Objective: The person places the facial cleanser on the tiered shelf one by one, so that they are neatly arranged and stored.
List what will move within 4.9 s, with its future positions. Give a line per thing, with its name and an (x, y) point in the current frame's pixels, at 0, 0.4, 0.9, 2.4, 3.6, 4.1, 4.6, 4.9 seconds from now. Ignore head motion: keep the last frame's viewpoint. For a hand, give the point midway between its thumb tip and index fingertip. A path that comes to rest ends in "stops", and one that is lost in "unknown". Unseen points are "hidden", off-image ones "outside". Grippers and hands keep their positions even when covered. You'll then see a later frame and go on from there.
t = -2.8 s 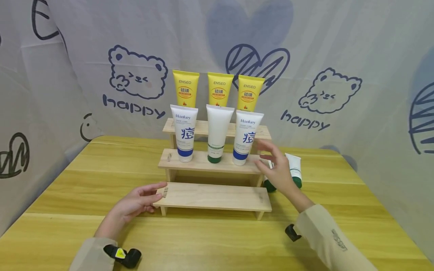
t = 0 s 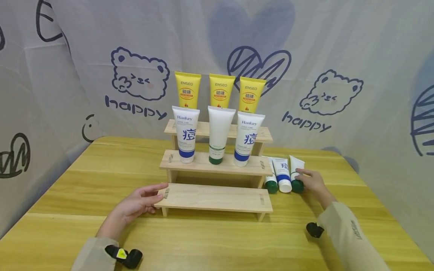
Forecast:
white tube with green cap: (297, 174) (299, 175) (304, 171) (299, 160) (280, 160) (267, 159) (247, 161) (233, 163)
right hand: (291, 171) (293, 172) (294, 170) (292, 159) (275, 161) (261, 161) (242, 164) (229, 167)

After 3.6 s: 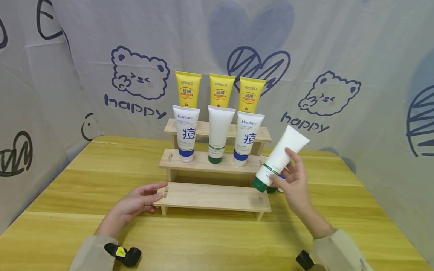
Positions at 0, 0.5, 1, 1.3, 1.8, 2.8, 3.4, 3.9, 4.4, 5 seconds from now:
white tube with green cap: (279, 159) (266, 158) (247, 160) (233, 162) (209, 163) (178, 170) stops
right hand: (274, 161) (260, 161) (242, 164) (228, 166) (205, 167) (178, 176) (182, 181) (196, 181) (208, 187) (228, 188)

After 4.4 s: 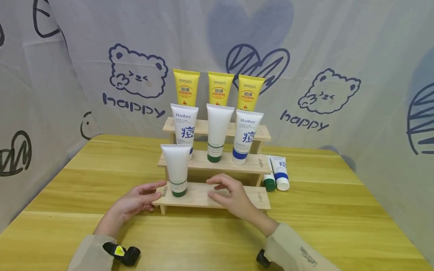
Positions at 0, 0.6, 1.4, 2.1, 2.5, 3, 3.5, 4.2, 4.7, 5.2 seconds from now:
white and blue Hankey cleanser tube: (280, 172) (280, 172) (280, 172) (280, 172) (280, 172) (280, 173) (280, 173) (283, 171) (286, 167) (296, 163)
right hand: (207, 186) (227, 187) (261, 183) (275, 169) (275, 164) (273, 167) (273, 169) (277, 169) (280, 165) (285, 162)

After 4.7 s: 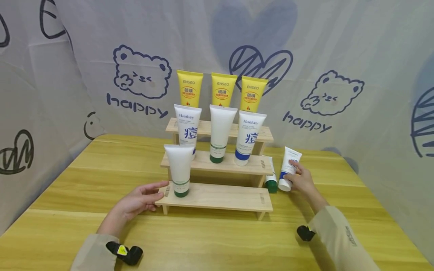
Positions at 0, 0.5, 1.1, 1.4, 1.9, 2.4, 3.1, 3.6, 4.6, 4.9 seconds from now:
white and blue Hankey cleanser tube: (289, 169) (299, 164) (296, 165) (294, 163) (287, 162) (269, 162) (236, 163) (219, 168) (218, 172) (218, 172)
right hand: (282, 167) (287, 163) (289, 163) (285, 162) (279, 163) (261, 165) (230, 169) (215, 175) (215, 182) (221, 182)

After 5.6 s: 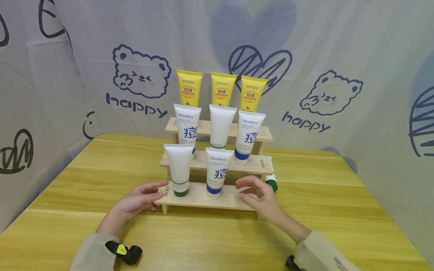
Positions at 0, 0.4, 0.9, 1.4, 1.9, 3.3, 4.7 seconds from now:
white tube with green cap: (271, 175) (271, 175) (271, 175) (271, 175) (271, 175) (271, 169) (280, 166)
right hand: (236, 186) (254, 186) (272, 180) (275, 172) (270, 167) (269, 167) (282, 167)

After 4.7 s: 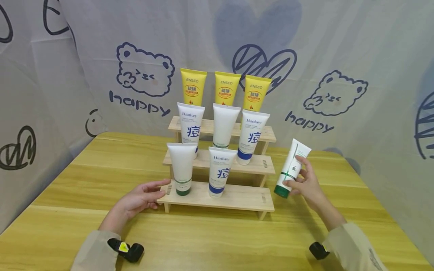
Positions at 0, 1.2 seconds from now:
white tube with green cap: (292, 169) (275, 165)
right hand: (285, 167) (268, 168)

